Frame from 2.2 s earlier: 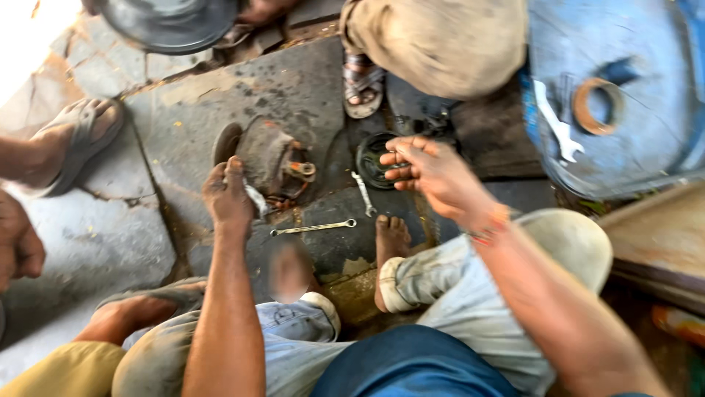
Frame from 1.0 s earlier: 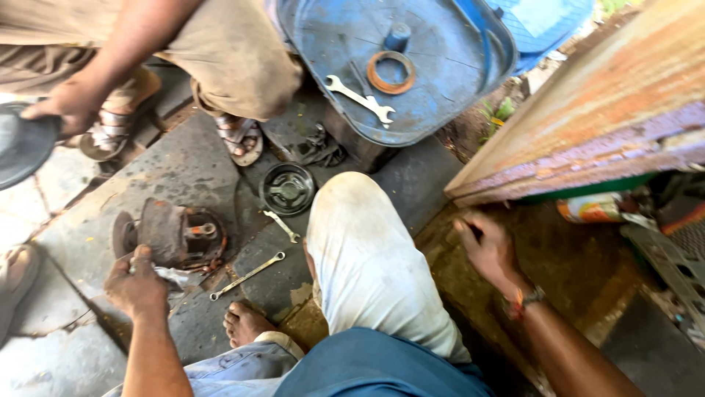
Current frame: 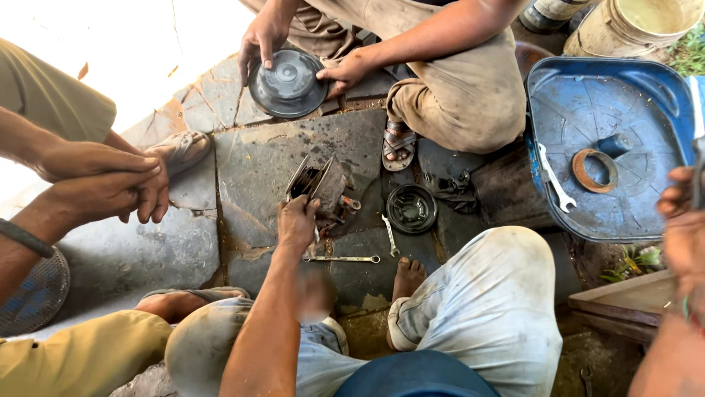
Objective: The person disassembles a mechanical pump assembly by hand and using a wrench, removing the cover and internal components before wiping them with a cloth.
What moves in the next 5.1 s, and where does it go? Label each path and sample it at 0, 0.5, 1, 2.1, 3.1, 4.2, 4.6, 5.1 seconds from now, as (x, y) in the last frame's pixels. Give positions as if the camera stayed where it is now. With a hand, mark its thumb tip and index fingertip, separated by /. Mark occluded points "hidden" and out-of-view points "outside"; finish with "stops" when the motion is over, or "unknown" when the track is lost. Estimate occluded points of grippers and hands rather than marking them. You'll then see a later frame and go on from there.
rusty metal pump assembly: (323, 194) (335, 191) (331, 183) (333, 182) (328, 179) (327, 179) (325, 182) (317, 183)
thin flat metal scraper blade: (698, 179) (375, 177) (357, 163) (355, 148) hidden (343, 143) (337, 144) (345, 155)
left hand: (317, 201)/(309, 205) (317, 192)/(315, 200) (313, 191)/(315, 181) (320, 189)/(321, 179) (316, 187)/(319, 176) stops
right hand: (699, 177)/(683, 177) (389, 192)/(379, 183) (359, 172)/(355, 169) (352, 156)/(349, 154) (343, 156)/(337, 156) (341, 155)/(340, 154) (333, 157)/(331, 156) (324, 163)/(320, 162)

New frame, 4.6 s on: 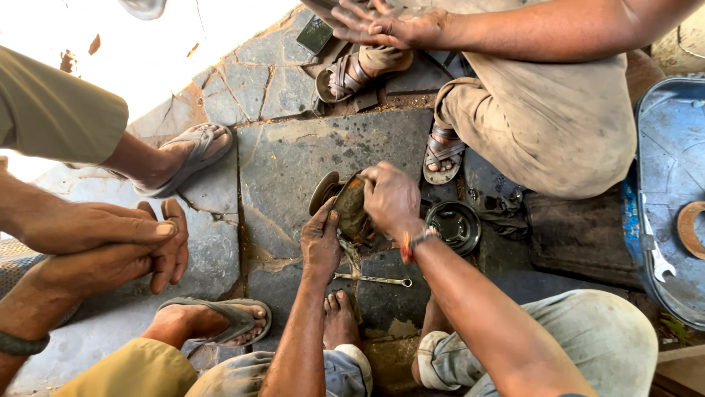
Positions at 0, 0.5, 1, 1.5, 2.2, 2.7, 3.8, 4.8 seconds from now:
rusty metal pump assembly: (349, 207) (340, 209) (337, 206) (347, 206) (352, 203) (352, 205) (335, 209) (326, 212)
thin flat metal scraper blade: (372, 182) (384, 201) (385, 198) (368, 182) (384, 136) (371, 131) (329, 179) (311, 189)
right hand: (363, 185)/(359, 183) (351, 196)/(347, 193) (350, 189)/(346, 193) (364, 188)/(357, 179) (365, 162)/(361, 161) (359, 158)/(365, 161) (334, 185)/(335, 186) (326, 193)/(328, 192)

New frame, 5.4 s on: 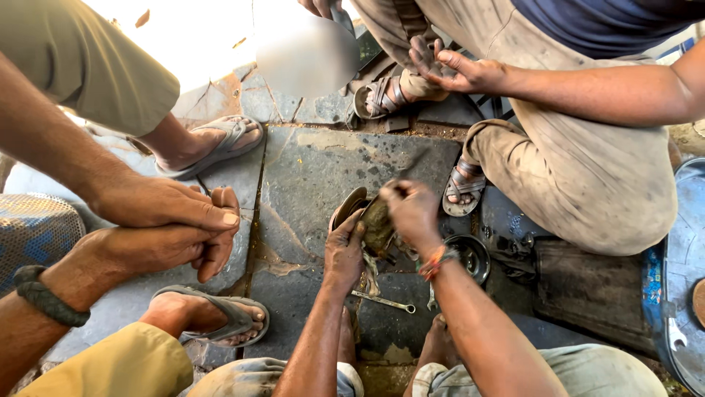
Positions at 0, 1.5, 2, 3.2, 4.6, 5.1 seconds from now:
thin flat metal scraper blade: (394, 190) (409, 180) (416, 171) (394, 194) (384, 168) (386, 172)
right hand: (384, 195)/(383, 199) (396, 186)/(399, 191) (394, 188)/(399, 191) (384, 208)/(386, 208) (382, 185)/(384, 186) (380, 185)/(384, 189)

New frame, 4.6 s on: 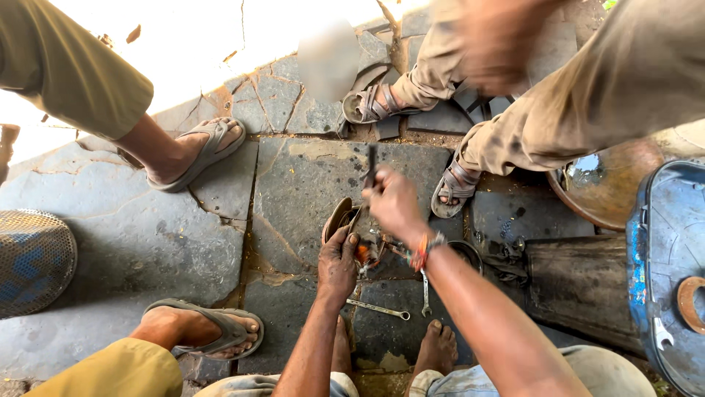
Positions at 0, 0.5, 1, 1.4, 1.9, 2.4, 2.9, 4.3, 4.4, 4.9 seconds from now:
thin flat metal scraper blade: (371, 173) (373, 178) (376, 172) (354, 168) (326, 195) (356, 190) (407, 169) (341, 201) (359, 183) (381, 162)
right hand: (369, 191)/(371, 192) (367, 192)/(371, 195) (368, 189)/(374, 191) (360, 190)/(365, 187) (349, 202)/(349, 202) (349, 199)/(350, 197) (388, 184)/(392, 183) (355, 215)/(357, 216) (357, 204)/(361, 203) (370, 187)/(375, 193)

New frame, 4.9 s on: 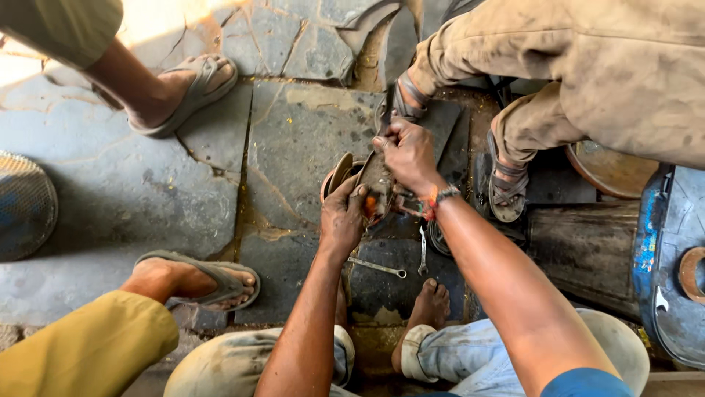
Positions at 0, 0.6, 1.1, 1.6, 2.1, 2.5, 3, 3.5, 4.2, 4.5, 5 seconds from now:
thin flat metal scraper blade: (387, 116) (377, 102) (356, 112) (421, 177) (448, 119) (436, 150) (418, 164) (383, 159) (404, 144) (423, 139) (412, 157)
right hand: (373, 143)/(378, 150) (374, 136)/(382, 134) (367, 138)/(368, 135) (424, 147)/(409, 143) (420, 126)/(402, 127) (399, 162)/(398, 144) (415, 145)/(410, 134) (383, 153)/(374, 147) (392, 144)/(388, 144) (386, 149)/(385, 151) (376, 158)/(379, 166)

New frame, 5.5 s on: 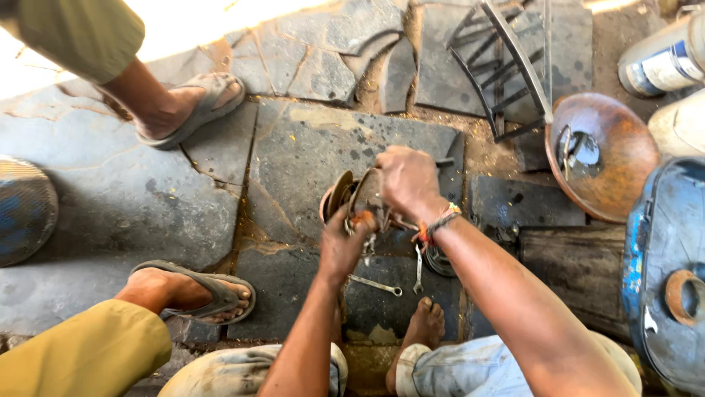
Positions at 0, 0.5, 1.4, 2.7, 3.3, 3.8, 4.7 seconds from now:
thin flat metal scraper blade: (419, 165) (407, 165) (405, 183) (402, 164) (404, 161) (405, 156) (399, 178)
right hand: (386, 170)/(387, 180) (366, 168)/(372, 178) (369, 182)/(372, 189) (369, 173)/(373, 187) (367, 167)/(377, 188) (364, 174)/(375, 188) (392, 180)/(388, 177)

